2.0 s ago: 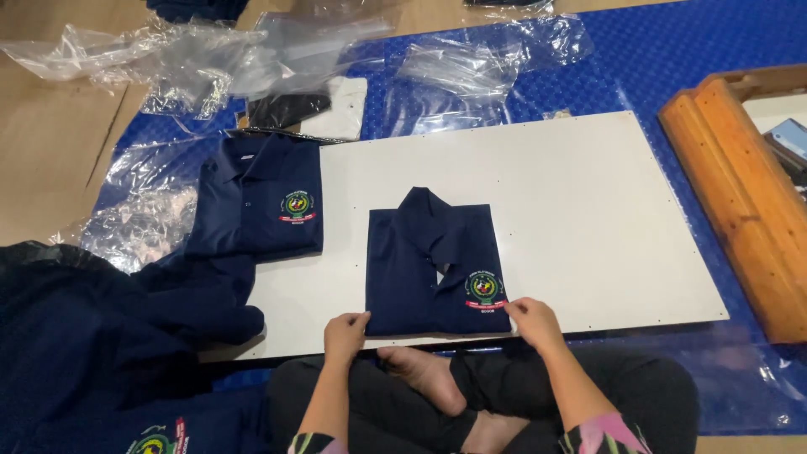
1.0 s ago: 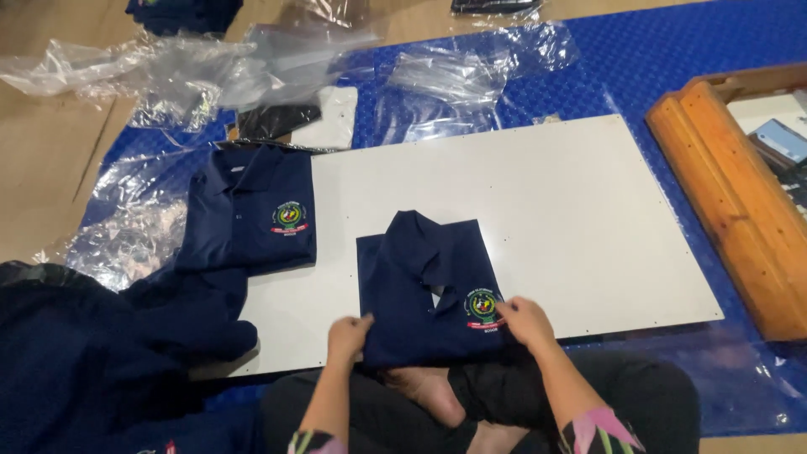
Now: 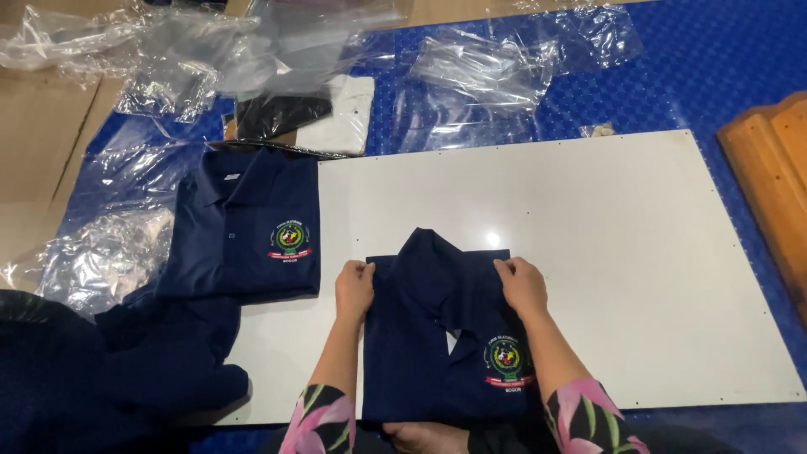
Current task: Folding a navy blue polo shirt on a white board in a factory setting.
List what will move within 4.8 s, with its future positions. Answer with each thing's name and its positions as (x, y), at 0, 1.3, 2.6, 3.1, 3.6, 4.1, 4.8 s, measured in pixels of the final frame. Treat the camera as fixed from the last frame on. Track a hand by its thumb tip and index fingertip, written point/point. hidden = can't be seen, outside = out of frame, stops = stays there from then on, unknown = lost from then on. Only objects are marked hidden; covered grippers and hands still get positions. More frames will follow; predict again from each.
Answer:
left hand: (371, 264)/(365, 268) (466, 294)/(461, 298) (466, 330)/(455, 295) (465, 330)/(454, 297) (449, 317)/(448, 303) (449, 250)/(452, 242) (454, 231)/(450, 244)
right hand: (497, 259)/(503, 269) (471, 283)/(486, 258) (446, 243)/(452, 249) (463, 251)/(457, 266) (474, 274)/(471, 275) (478, 253)/(474, 250) (484, 255)/(475, 257)

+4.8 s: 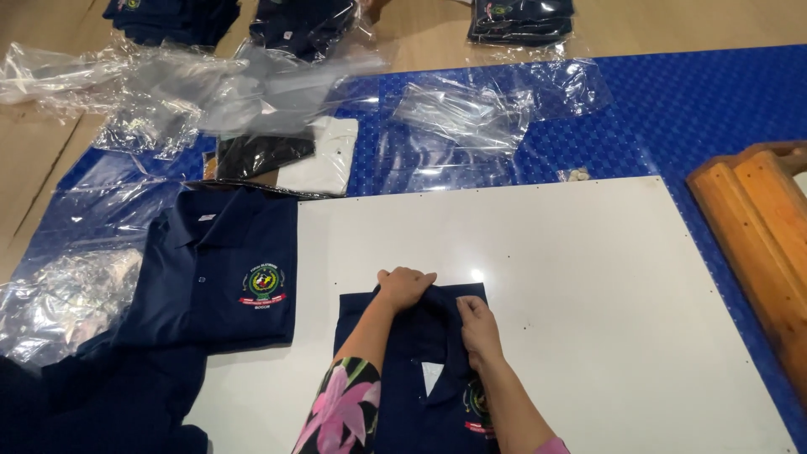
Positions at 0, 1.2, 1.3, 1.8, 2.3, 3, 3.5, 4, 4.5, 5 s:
left hand: (433, 274)/(429, 287) (418, 293)/(393, 298) (416, 303)/(393, 301) (366, 312)/(369, 299) (344, 322)/(355, 312) (374, 299)/(361, 298) (392, 305)/(391, 304) (459, 352)/(451, 354) (441, 333)/(439, 323) (387, 341)/(390, 333)
right hand: (463, 299)/(455, 301) (445, 291)/(452, 300) (445, 292)/(452, 302) (407, 294)/(406, 285) (406, 293)/(407, 292) (375, 331)/(399, 315) (438, 307)/(436, 306) (431, 292)/(435, 285) (441, 288)/(429, 288) (451, 313)/(434, 307)

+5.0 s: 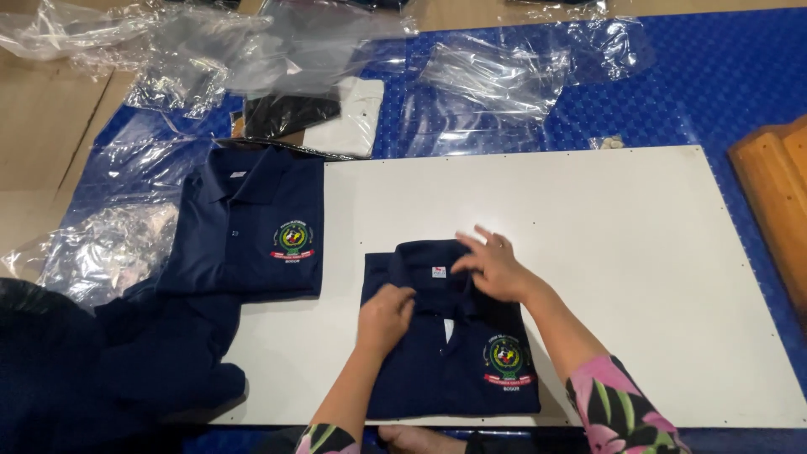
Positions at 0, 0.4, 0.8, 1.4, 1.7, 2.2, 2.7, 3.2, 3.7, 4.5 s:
left hand: (410, 301)/(413, 293) (429, 317)/(423, 298) (428, 315)/(429, 311) (424, 311)/(425, 312) (431, 331)/(435, 327) (433, 334)/(434, 321) (435, 339)/(435, 336) (429, 334)/(426, 333) (440, 330)/(432, 331) (440, 337)/(436, 337)
right hand: (474, 277)/(456, 271) (453, 309)/(450, 287) (441, 321)/(448, 319) (440, 320)/(443, 315) (443, 330)/(448, 329) (447, 332)/(452, 326) (439, 338)/(448, 327) (443, 341)/(451, 331) (448, 339)/(453, 327) (445, 337)/(455, 326)

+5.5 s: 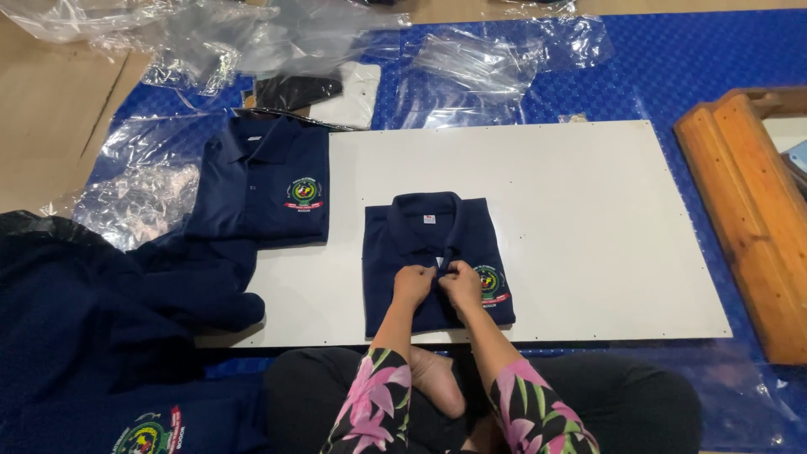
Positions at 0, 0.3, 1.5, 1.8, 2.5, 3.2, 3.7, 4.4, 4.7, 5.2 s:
left hand: (434, 272)/(433, 275) (436, 272)/(434, 278) (428, 277)/(424, 268) (434, 276)/(424, 268) (429, 281)/(415, 262) (415, 255)/(423, 250) (423, 240)/(423, 238) (427, 247)/(429, 237) (428, 248)/(428, 235) (427, 257)/(431, 235)
right hand: (440, 281)/(444, 271) (437, 279)/(444, 272) (433, 282)/(438, 284) (435, 281)/(439, 283) (437, 284)/(439, 284) (437, 250)/(439, 252) (446, 252)/(443, 241) (432, 252)/(436, 249) stops

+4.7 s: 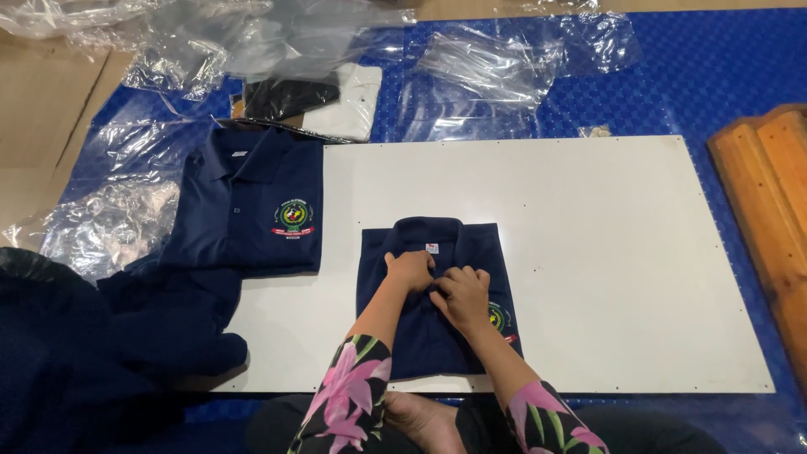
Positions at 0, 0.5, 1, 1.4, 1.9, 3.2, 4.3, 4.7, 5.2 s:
folded navy polo shirt with logo: (435, 298) (435, 298) (436, 296) (438, 296) (438, 295) (437, 295) (435, 290) (437, 287) (435, 279)
left hand: (431, 282)/(432, 266) (430, 295)/(435, 267) (425, 285)/(432, 264) (424, 282)/(428, 276) (433, 287)/(426, 287) (347, 256)/(350, 251) (373, 228)/(351, 225) (355, 228)/(357, 234) (355, 228)/(354, 243)
right hand: (431, 290)/(437, 287) (432, 292)/(436, 288) (436, 291)/(436, 283) (438, 289)/(438, 284) (437, 282)/(438, 281) (493, 251)/(497, 233) (501, 229)/(506, 225) (516, 228)/(516, 235) (496, 242)/(509, 226)

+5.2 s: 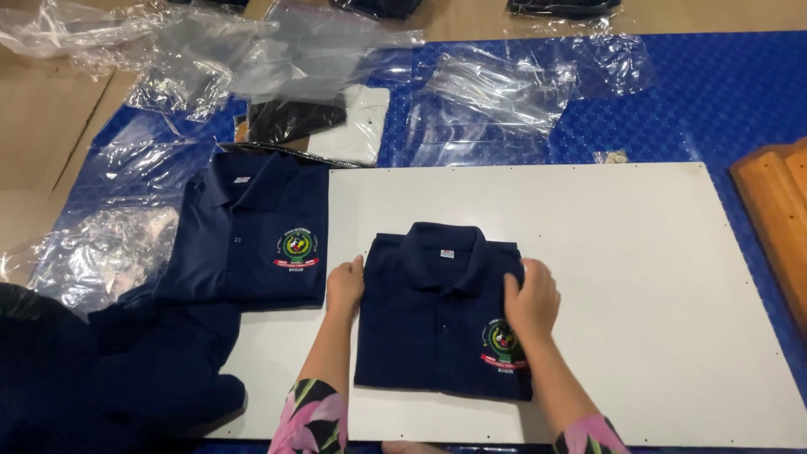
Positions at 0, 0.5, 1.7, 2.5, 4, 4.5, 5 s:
folded navy polo shirt with logo: (444, 314) (457, 327) (457, 326) (475, 270) (452, 303) stops
left hand: (360, 257)/(358, 272) (372, 274)/(366, 260) (366, 260)/(360, 273) (370, 306)/(369, 297) (369, 294)/(365, 307) (404, 279)/(382, 259) (381, 329)/(373, 333)
right hand: (509, 277)/(524, 261) (487, 329)/(501, 294) (511, 263)/(517, 246) (576, 295)/(574, 287) (528, 299)/(537, 300) (509, 266)/(529, 246) (507, 350)/(520, 352)

